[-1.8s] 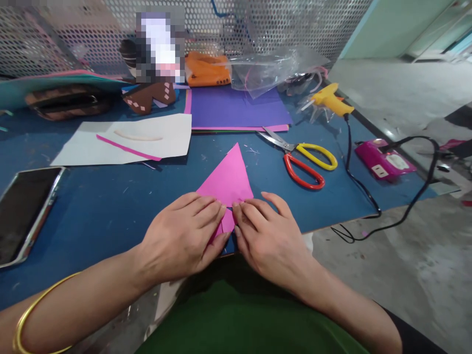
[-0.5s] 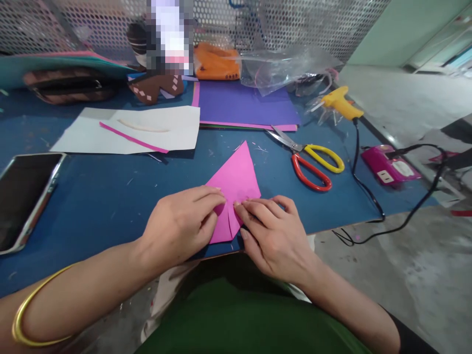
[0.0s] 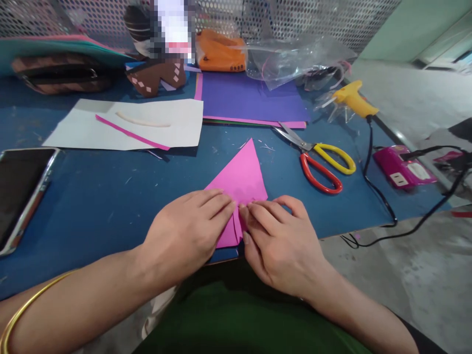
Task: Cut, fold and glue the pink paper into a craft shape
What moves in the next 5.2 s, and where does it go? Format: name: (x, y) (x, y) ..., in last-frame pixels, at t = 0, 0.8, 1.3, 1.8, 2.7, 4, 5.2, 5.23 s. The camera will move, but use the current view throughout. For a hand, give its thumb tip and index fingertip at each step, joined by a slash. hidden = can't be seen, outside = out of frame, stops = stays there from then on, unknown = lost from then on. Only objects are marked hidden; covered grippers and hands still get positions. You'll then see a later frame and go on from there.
pink folded paper triangle: (236, 192) (223, 191) (219, 195) (220, 195) (222, 194) (219, 195) (225, 196) (225, 196)
left hand: (224, 215)/(237, 206) (215, 224)/(235, 202) (217, 225)/(236, 202) (218, 229)/(235, 202) (221, 227)/(236, 200) (231, 232)/(243, 210) stops
right hand: (243, 234)/(238, 218) (240, 221)/(236, 220) (242, 201)/(237, 203) (244, 202)/(240, 203) (241, 202)/(245, 202) (252, 207)/(268, 204) (241, 245)/(243, 209) (241, 244)/(243, 209)

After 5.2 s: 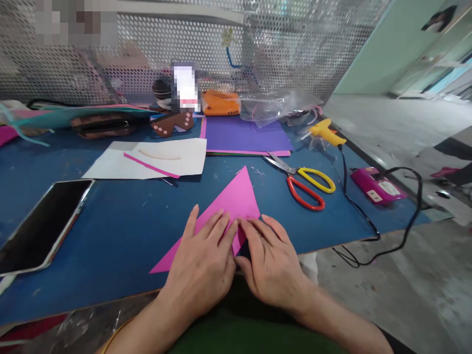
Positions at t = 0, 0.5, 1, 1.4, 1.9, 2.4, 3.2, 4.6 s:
pink folded paper triangle: (224, 214) (225, 214) (222, 213) (224, 213) (224, 215) (224, 214) (225, 215) (252, 236)
left hand: (232, 246)/(241, 224) (233, 245)/(239, 226) (236, 247)/(242, 224) (241, 250)/(250, 224) (242, 250)/(248, 226) (241, 250)/(243, 226) (239, 250)/(241, 227) (214, 224)/(225, 233)
right hand: (238, 256)/(240, 226) (254, 251)/(249, 222) (257, 246)/(252, 219) (257, 247)/(253, 224) (259, 248)/(255, 224) (242, 244)/(246, 220) (239, 246)/(242, 221) (253, 224)/(247, 231)

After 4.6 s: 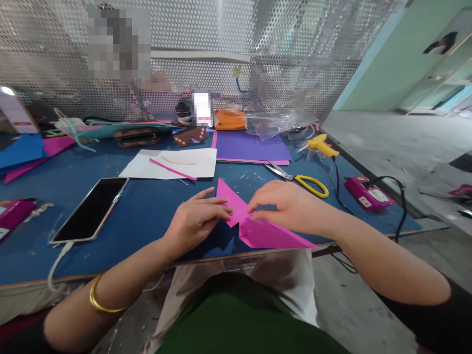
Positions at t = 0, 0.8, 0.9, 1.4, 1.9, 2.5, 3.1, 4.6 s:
pink folded paper triangle: (251, 222) (245, 226) (245, 226) (244, 225) (242, 222) (239, 220) (239, 219) (239, 216)
left hand: (221, 212)/(229, 220) (223, 228)/(226, 229) (224, 227)/(227, 228) (223, 226)/(224, 228) (222, 225)/(225, 226) (216, 223)/(221, 226) (221, 218)/(222, 223) (221, 217)/(217, 224)
right hand: (251, 213)/(247, 218) (236, 226)/(234, 229) (237, 224)/(235, 228) (234, 224)/(232, 228) (233, 221)/(233, 227) (234, 222)/(233, 228) (235, 219)/(235, 228) (243, 235)/(229, 227)

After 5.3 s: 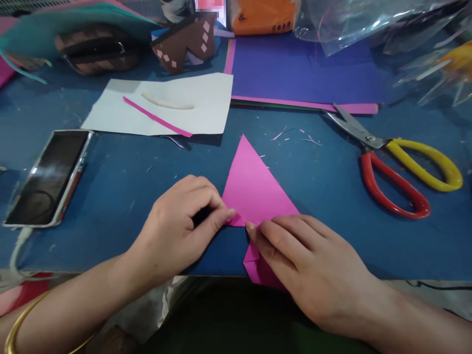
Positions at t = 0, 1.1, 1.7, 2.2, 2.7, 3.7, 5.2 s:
left hand: (227, 205)/(220, 220) (230, 211)/(223, 228) (230, 214)/(224, 228) (230, 214)/(221, 227) (228, 213)/(222, 216) (228, 224)/(230, 231) (225, 223)/(225, 236)
right hand: (269, 259)/(246, 241) (270, 249)/(248, 230) (273, 248)/(250, 230) (271, 251)/(249, 230) (272, 251)/(251, 231) (265, 233)/(251, 227) (249, 219)/(250, 226)

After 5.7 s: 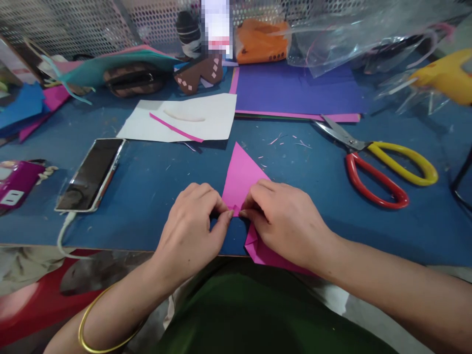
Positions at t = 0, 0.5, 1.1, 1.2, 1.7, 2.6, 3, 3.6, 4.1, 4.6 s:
left hand: (225, 207)/(221, 220) (225, 224)/(233, 217) (237, 239)/(235, 224) (229, 237)/(232, 221) (236, 239)/(239, 214) (235, 240)/(240, 215) (241, 246)/(246, 218) (244, 258)/(250, 225) (240, 269)/(251, 239) (244, 268)/(252, 238)
right hand: (248, 206)/(250, 211) (246, 207)/(249, 211) (245, 207)/(249, 213) (245, 206)/(249, 213) (246, 206)/(250, 213) (263, 233)/(249, 220) (277, 222)/(251, 215) (277, 259)/(257, 238) (300, 249)/(271, 243) (282, 266)/(258, 246)

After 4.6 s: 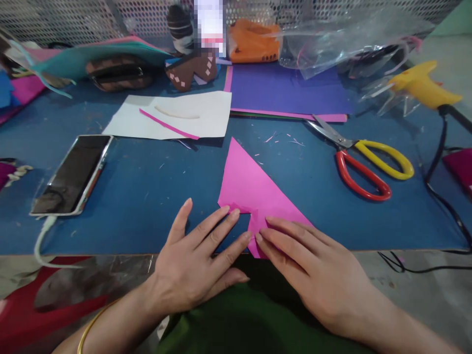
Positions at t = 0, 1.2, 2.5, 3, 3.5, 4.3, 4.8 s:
pink folded paper triangle: (261, 206) (251, 200) (248, 200) (251, 204) stops
left hand: (244, 265)/(251, 235) (214, 220)/(224, 213) (212, 218)/(222, 214) (223, 228)/(230, 221) (222, 233)/(229, 220) (230, 243)/(232, 215) (232, 242)/(238, 216)
right hand: (282, 260)/(257, 242) (235, 213)/(229, 219) (236, 206)/(231, 212) (236, 203)/(232, 208) (239, 201)/(234, 208) (256, 241)/(240, 217) (250, 256)/(239, 219)

